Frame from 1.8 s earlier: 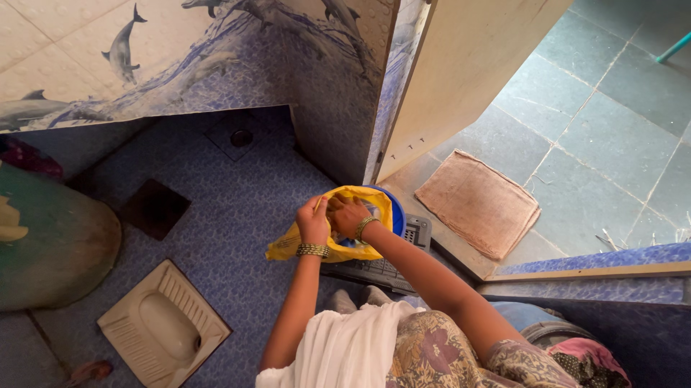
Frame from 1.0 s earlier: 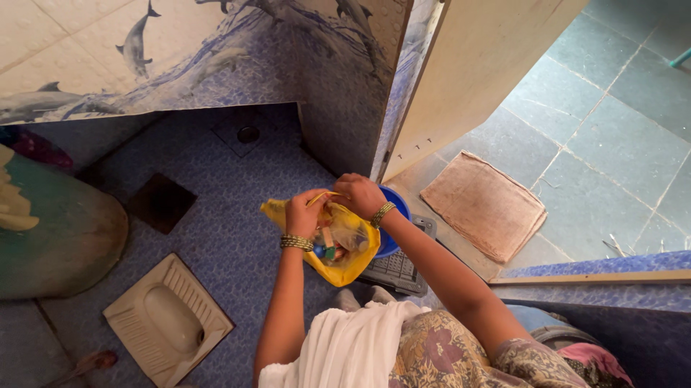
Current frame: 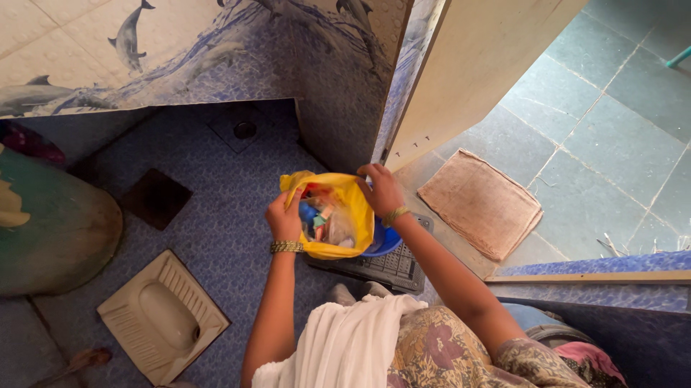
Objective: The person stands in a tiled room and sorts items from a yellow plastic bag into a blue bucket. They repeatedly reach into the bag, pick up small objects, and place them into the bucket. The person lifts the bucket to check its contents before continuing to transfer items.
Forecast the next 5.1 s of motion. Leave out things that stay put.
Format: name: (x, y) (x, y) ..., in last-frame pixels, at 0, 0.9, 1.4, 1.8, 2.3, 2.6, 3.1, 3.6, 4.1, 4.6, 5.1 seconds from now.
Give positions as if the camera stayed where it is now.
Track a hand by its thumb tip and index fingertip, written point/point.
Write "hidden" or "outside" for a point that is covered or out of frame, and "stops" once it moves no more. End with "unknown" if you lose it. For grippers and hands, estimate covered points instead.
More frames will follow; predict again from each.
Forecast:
yellow plastic bag: (330, 214) (336, 226) (331, 230) (339, 222) (337, 227) (338, 223) (331, 225) (311, 221) (303, 233) stops
left hand: (299, 189)/(297, 193) (319, 189)/(314, 190) (326, 209)/(315, 191) (303, 225)/(300, 221) (315, 199)/(315, 203) (319, 200)/(319, 198) (300, 205)/(303, 204) (277, 209)/(282, 210) (266, 222)/(273, 221) (273, 229)/(276, 229) (273, 234)/(277, 234)
right hand: (359, 180)/(360, 173) (331, 215)/(327, 208) (336, 198)/(337, 192) (365, 184)/(367, 181) (369, 199)/(367, 189) (331, 235)/(317, 218) (334, 230)/(323, 212) (362, 207)/(358, 195) (389, 213)/(387, 206) (385, 227)/(384, 223) (381, 239)/(378, 233)

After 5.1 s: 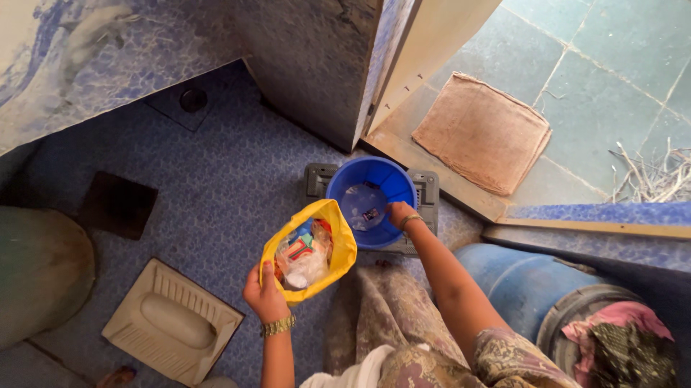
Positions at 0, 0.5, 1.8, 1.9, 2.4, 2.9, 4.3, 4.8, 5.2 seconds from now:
yellow plastic bag: (308, 251) (303, 246) (307, 245) (307, 245) (309, 244) (308, 243) (310, 253) (308, 242) (321, 230)
small dark wrapper: (370, 216) (370, 216) hidden hidden hidden (356, 215) (363, 191) (370, 177) (353, 181)
left hand: (265, 263)/(270, 258) (260, 264)/(264, 258) (269, 267)/(271, 261) (268, 268)/(270, 261) (270, 267)/(273, 260) (271, 264)/(274, 258) (261, 257)/(268, 251) (256, 238)/(259, 231) (276, 211)/(282, 208)
right hand: (389, 217)/(384, 210) (375, 216)/(367, 211) (367, 236)/(362, 231) (366, 236)/(362, 231) (364, 233)/(362, 231) (353, 219)/(357, 219) (369, 198)/(371, 192) (380, 186)/(382, 185) (364, 191)/(364, 183)

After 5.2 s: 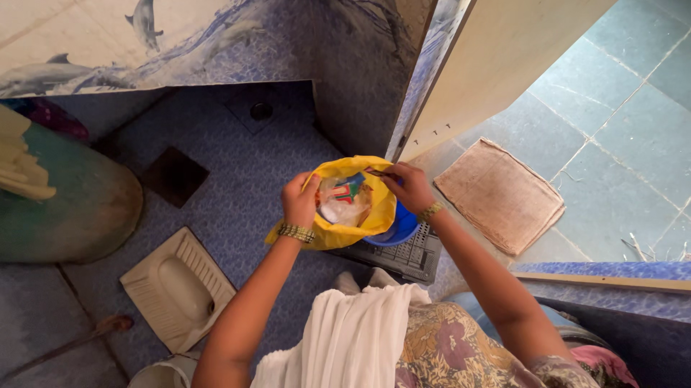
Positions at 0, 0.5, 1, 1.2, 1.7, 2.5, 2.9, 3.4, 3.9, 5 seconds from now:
yellow plastic bag: (343, 202) (354, 200) (355, 202) (347, 205) (332, 206) (331, 193) (331, 186) stops
left hand: (316, 176)/(319, 177) (333, 170)/(337, 170) (325, 178)/(326, 176) (311, 188)/(313, 187) (295, 207)/(300, 206) (296, 198)/(297, 196) stops
right hand: (384, 180)/(385, 175) (373, 184)/(366, 171) (381, 189)/(369, 180) (400, 182)/(390, 175) (407, 204)/(400, 202) (395, 227)/(395, 228) (373, 226)/(378, 225) (367, 231)/(370, 232) (345, 211)/(347, 209) (371, 220)/(374, 221)

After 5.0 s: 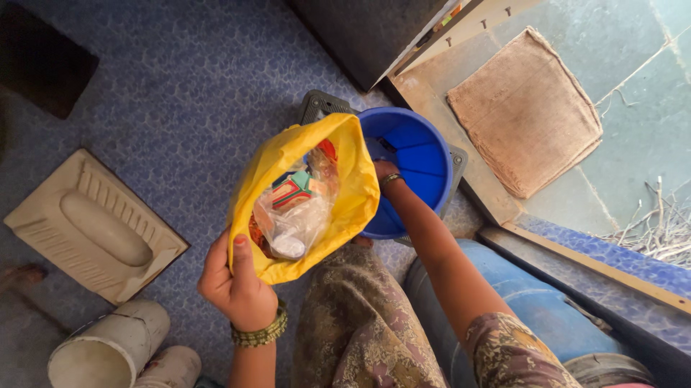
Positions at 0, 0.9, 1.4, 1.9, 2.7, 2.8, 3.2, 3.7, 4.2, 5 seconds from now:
yellow plastic bag: (302, 198) (306, 234) (311, 256) (321, 277) (342, 268) (342, 274) (358, 270) (366, 283) (365, 292) (365, 277)
small clear plastic strip: hidden (378, 173) (388, 183) (398, 180) (379, 234) (345, 233) hidden hidden hidden hidden
left hand: (238, 241)/(240, 223) (238, 260)/(245, 241) (245, 264)/(252, 247) (260, 271)/(267, 255) (275, 248)/(281, 231) (279, 251)/(288, 232) (309, 239)/(319, 218) (306, 253)/(312, 231) (341, 255)/(348, 235) (329, 242)/(333, 221)
right hand: (360, 172)/(364, 171) (386, 171)/(387, 167) (399, 185)/(400, 180) (414, 185)/(414, 180) (396, 237)/(393, 227) (370, 245)/(362, 236) (344, 253)/(335, 233) (355, 253)/(346, 232) (356, 243)/(348, 222) (346, 335)/(329, 303)

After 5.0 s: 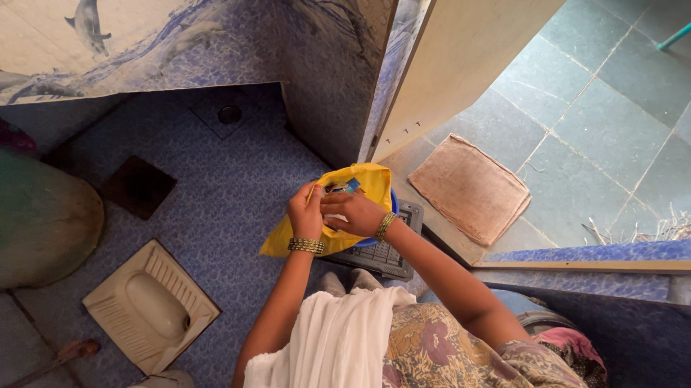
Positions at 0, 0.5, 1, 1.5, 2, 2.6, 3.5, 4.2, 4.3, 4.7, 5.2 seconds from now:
yellow plastic bag: (338, 210) (337, 214) (338, 224) (324, 211) (326, 208) (323, 215) (307, 221) (303, 256) (303, 265) (301, 276) (306, 264)
left hand: (317, 186)/(320, 181) (316, 188)/(318, 185) (323, 189)/(318, 180) (300, 222)/(279, 212) (286, 204)/(281, 195) (278, 198)/(278, 196) (263, 224)/(262, 219) (253, 269)/(250, 266) (251, 280)/(252, 275) (246, 293)/(251, 289) (254, 281)/(256, 276)
right hand: (327, 223)/(319, 212) (356, 190)/(355, 173) (335, 186)/(334, 179) (328, 169)/(329, 162) (342, 162)/(345, 157) (360, 175)/(362, 175) (368, 220)/(368, 221) (362, 222)/(363, 202) stops

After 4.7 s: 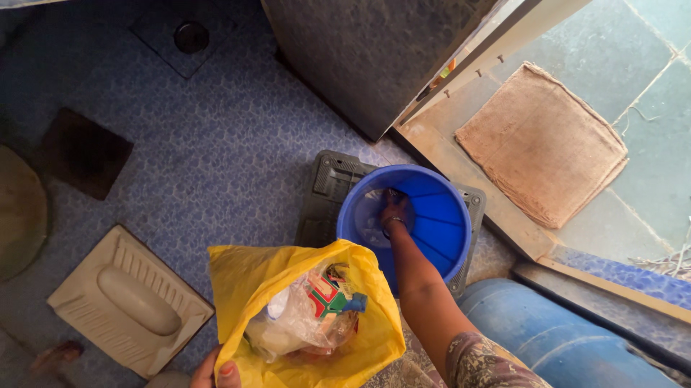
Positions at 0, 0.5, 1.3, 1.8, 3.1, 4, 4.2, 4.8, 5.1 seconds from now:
yellow plastic bag: (307, 315) (313, 310) (307, 308) (313, 300) (302, 303) (316, 271) (328, 265) (361, 278) (374, 255)
left hand: (229, 362)/(238, 339) (236, 360)/(242, 332) (236, 345)/(233, 325) (242, 343)/(239, 327) (233, 310)/(239, 287) (224, 285)/(219, 270) (234, 274)/(226, 259) (289, 253)/(287, 233) (300, 255)/(300, 242)
right hand: (386, 209)/(385, 182) (384, 206)/(389, 182) (390, 195)/(391, 182) (384, 185)/(386, 186) (348, 274)/(353, 265) (390, 210)/(391, 199) (407, 208)/(407, 200) (419, 232)/(417, 236) (459, 214)/(466, 243)

